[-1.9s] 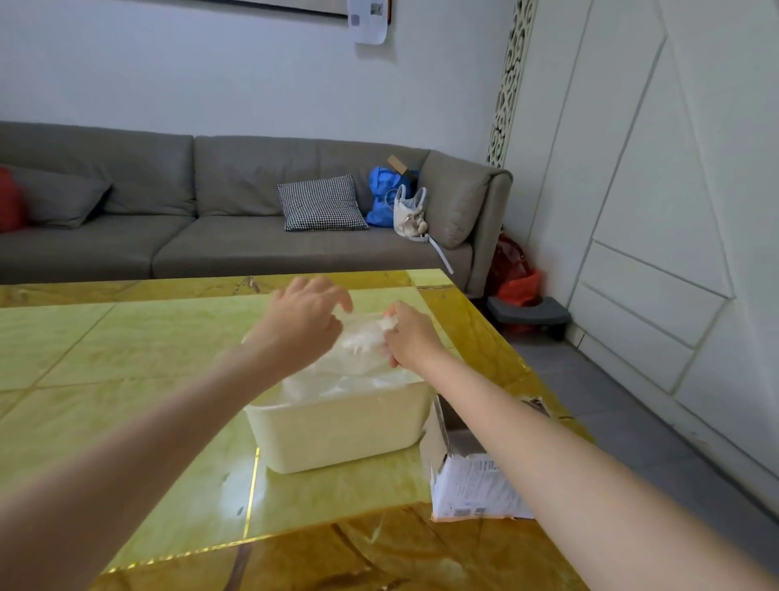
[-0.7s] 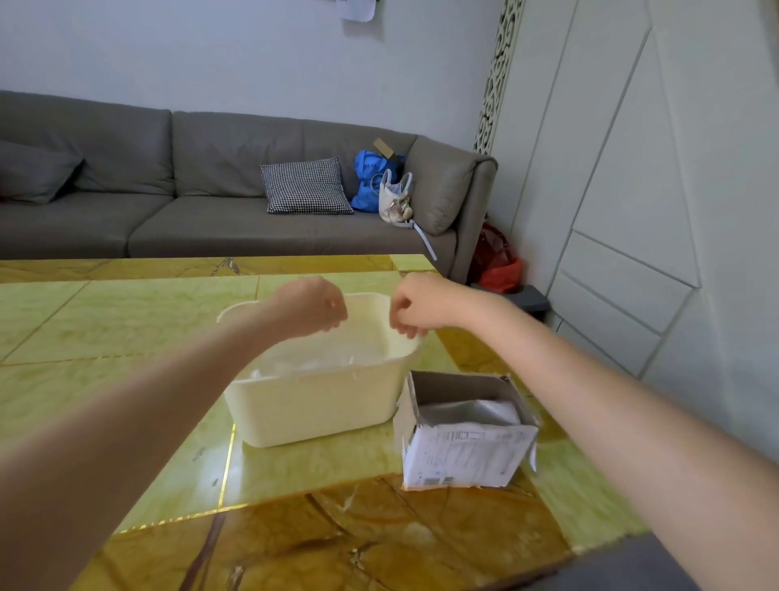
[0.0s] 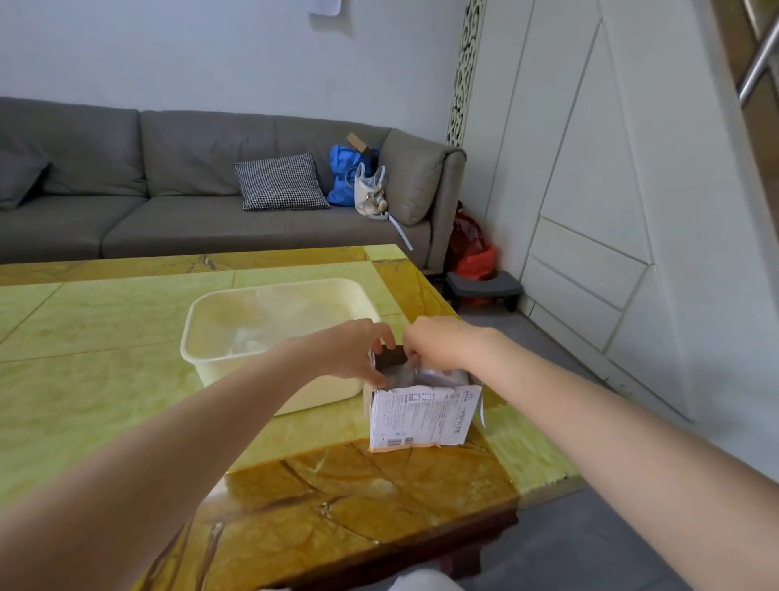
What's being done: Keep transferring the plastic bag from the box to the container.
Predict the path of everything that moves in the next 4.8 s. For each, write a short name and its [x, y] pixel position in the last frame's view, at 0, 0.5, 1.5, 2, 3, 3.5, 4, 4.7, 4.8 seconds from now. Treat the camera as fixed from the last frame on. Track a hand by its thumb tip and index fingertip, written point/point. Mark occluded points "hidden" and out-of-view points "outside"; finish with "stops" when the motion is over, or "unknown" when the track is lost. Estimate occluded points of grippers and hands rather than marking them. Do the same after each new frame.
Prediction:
clear plastic glove: [416, 375] [406, 303] [299, 298] [341, 284] [333, 295] [292, 315] [301, 343] hidden hidden
left hand: [389, 382]/[395, 345] [389, 276]/[389, 281] [271, 240]/[247, 269] [324, 260]/[309, 277] [335, 262]/[324, 251] [253, 236]/[268, 229] [283, 347]/[292, 345] [387, 332]/[379, 332] [387, 359]/[375, 347]
right hand: [424, 352]/[425, 363] [430, 267]/[427, 287] [351, 236]/[350, 242] [445, 211]/[428, 214] [358, 259]/[372, 243] [334, 287]/[344, 264] [321, 328]/[314, 333] [388, 361]/[377, 357] [370, 330]/[368, 328]

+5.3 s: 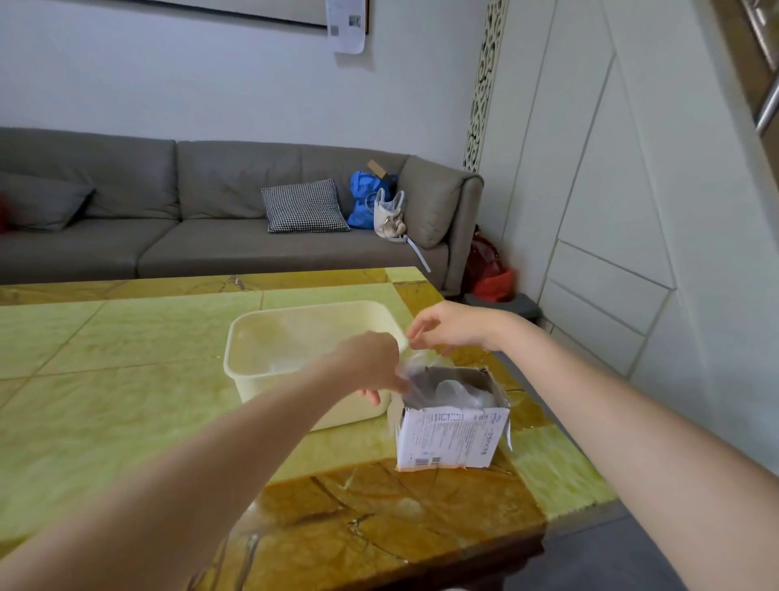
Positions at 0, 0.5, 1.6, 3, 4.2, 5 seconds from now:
clear plastic glove: [420, 378] [371, 277] [329, 279] [339, 354] hidden hidden
clear plastic glove: hidden hidden hidden hidden [447, 376] [384, 335]
left hand: [404, 386]/[387, 371] [337, 217]/[363, 224] [318, 285]/[314, 284] [315, 363]/[317, 347] [412, 395]/[412, 361] [346, 301]/[357, 297]
right hand: [403, 340]/[402, 338] [396, 308]/[412, 297] [352, 198]/[335, 205] [376, 349]/[380, 356] [462, 340]/[457, 352] [358, 316]/[369, 278]

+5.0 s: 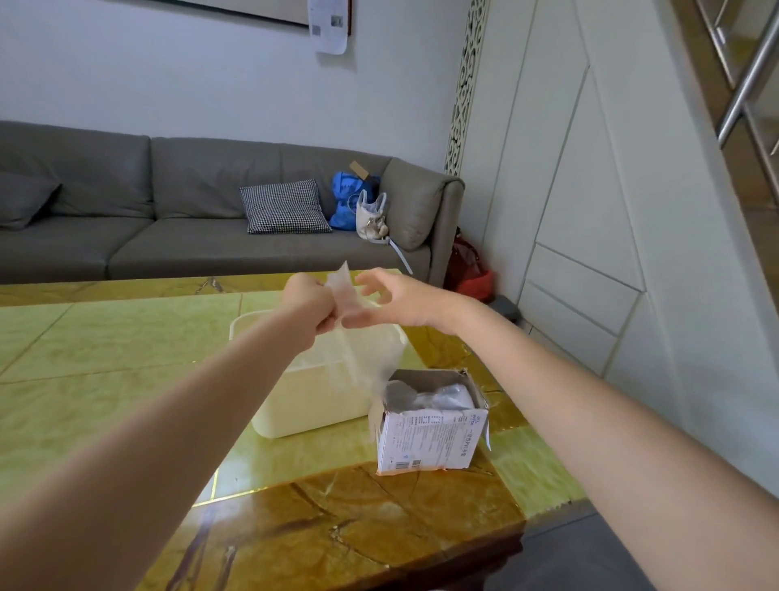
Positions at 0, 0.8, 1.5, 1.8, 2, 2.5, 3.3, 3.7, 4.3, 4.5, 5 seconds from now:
clear plastic glove: [365, 339] [347, 316] [333, 349] [335, 357] [321, 364] [304, 355] hidden hidden hidden hidden hidden
clear plastic glove: hidden hidden hidden hidden hidden hidden [425, 385] [393, 306] [363, 308] [382, 299] [403, 287]
left hand: [326, 304]/[338, 301] [288, 287]/[289, 294] [311, 371]/[320, 358] [301, 371]/[314, 361] [284, 374]/[305, 362] [338, 323]/[348, 322] [393, 398]/[392, 374] [378, 298]/[373, 299] [350, 262]/[346, 288] [356, 265]/[350, 288] [348, 293]/[343, 302]
right hand: [339, 319]/[350, 282] [410, 262]/[392, 257] [369, 322]/[359, 292] [336, 305]/[322, 314] [361, 352]/[363, 362] [383, 326]/[381, 337] [434, 353]/[436, 371] [409, 303]/[400, 303] [366, 294]/[371, 273] [414, 260]/[411, 272] [451, 249]/[441, 255]

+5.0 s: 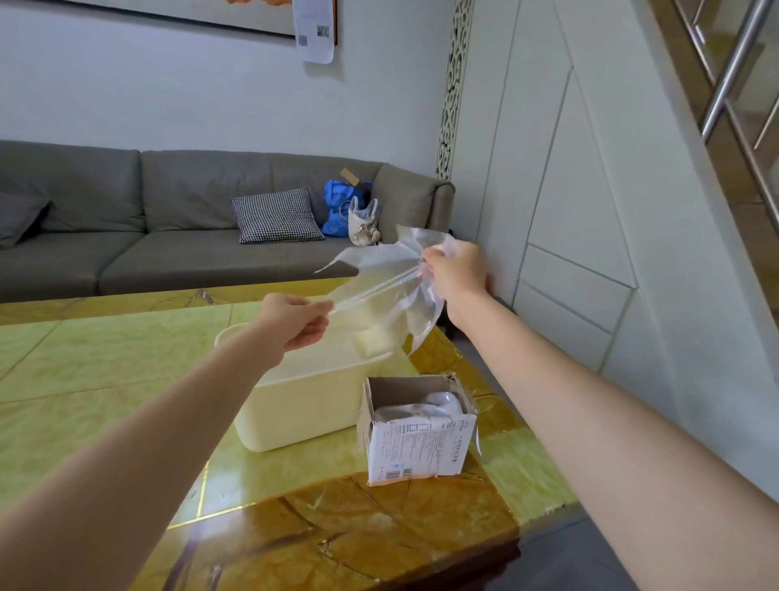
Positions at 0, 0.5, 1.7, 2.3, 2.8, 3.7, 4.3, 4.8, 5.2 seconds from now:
clear plastic glove: [380, 295] [319, 311] [292, 370] [292, 370] hidden hidden hidden hidden hidden
clear plastic glove: hidden hidden hidden hidden [410, 361] [353, 336] [311, 349] [324, 358] [317, 360]
left hand: [331, 302]/[326, 311] [318, 295]/[314, 292] [277, 324]/[280, 336] [382, 403]/[382, 379] [392, 383]/[389, 333] [324, 291]/[314, 304] [298, 292]/[294, 277] unknown
right hand: [434, 254]/[424, 261] [355, 240]/[353, 260] [357, 332]/[353, 330] [424, 399]/[424, 406] [421, 328]/[419, 344] [393, 293]/[392, 290] [359, 305]/[353, 312] [349, 317]/[344, 316] [359, 315]/[335, 315]

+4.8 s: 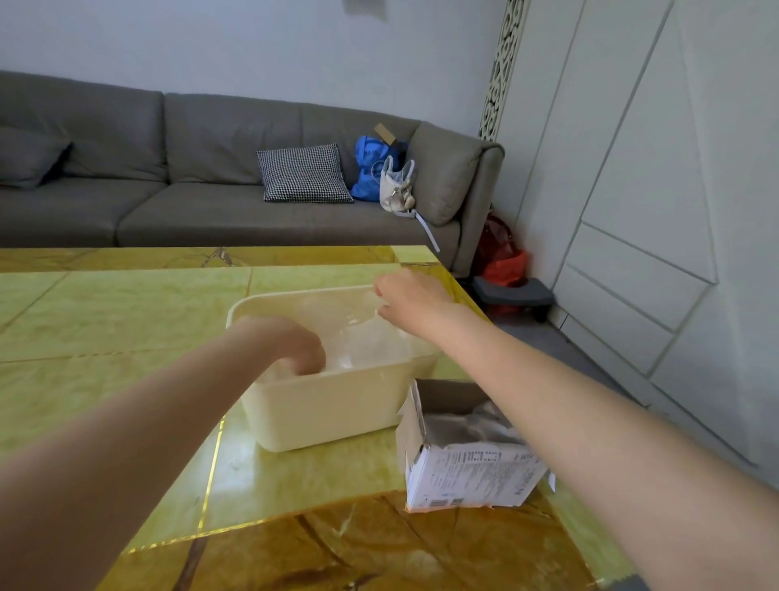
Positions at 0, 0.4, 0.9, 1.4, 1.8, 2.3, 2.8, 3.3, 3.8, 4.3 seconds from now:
clear plastic glove: [359, 345] [350, 346] [340, 349] hidden hidden hidden hidden hidden hidden hidden
clear plastic glove: hidden hidden hidden hidden [537, 493] [515, 384] [461, 357] [422, 379] [320, 328] [368, 311]
right hand: [392, 297]/[385, 294] [405, 296]/[375, 293] [403, 342]/[395, 351] [485, 425]/[492, 415] [504, 405]/[495, 409] [482, 269]/[475, 289] [443, 241]/[446, 249] [392, 266]/[389, 258] [337, 262]/[351, 280] [395, 288]/[384, 277]

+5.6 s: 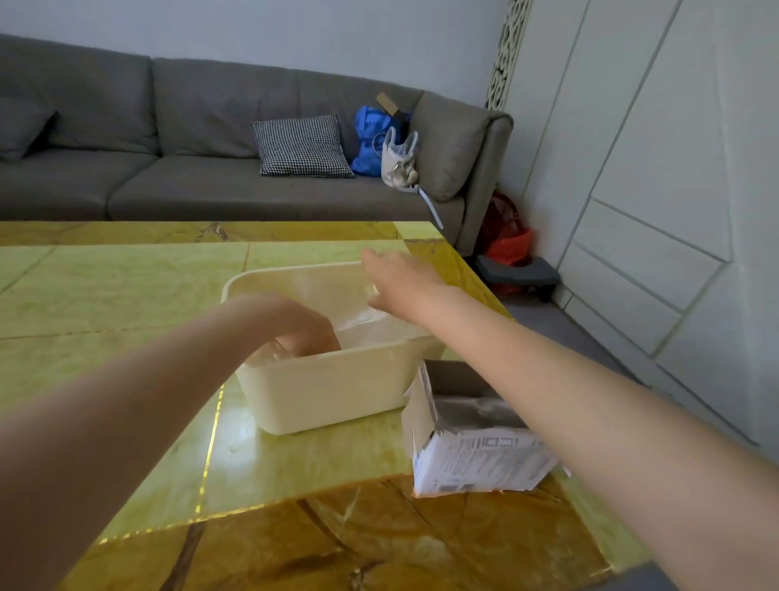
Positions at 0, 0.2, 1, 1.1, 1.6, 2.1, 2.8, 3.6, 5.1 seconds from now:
clear plastic glove: [359, 329] [359, 336] [341, 404] [341, 404] [341, 404] [341, 404] hidden hidden hidden
clear plastic glove: hidden hidden hidden hidden hidden [495, 395] [454, 320] [385, 309] [346, 329]
right hand: [380, 286]/[369, 258] [375, 303]/[359, 306] [453, 340]/[460, 344] [492, 389]/[507, 387] [490, 388]/[479, 376] [512, 356]/[513, 375] [482, 263]/[474, 280] [434, 204]/[439, 207] [388, 334]/[379, 333]

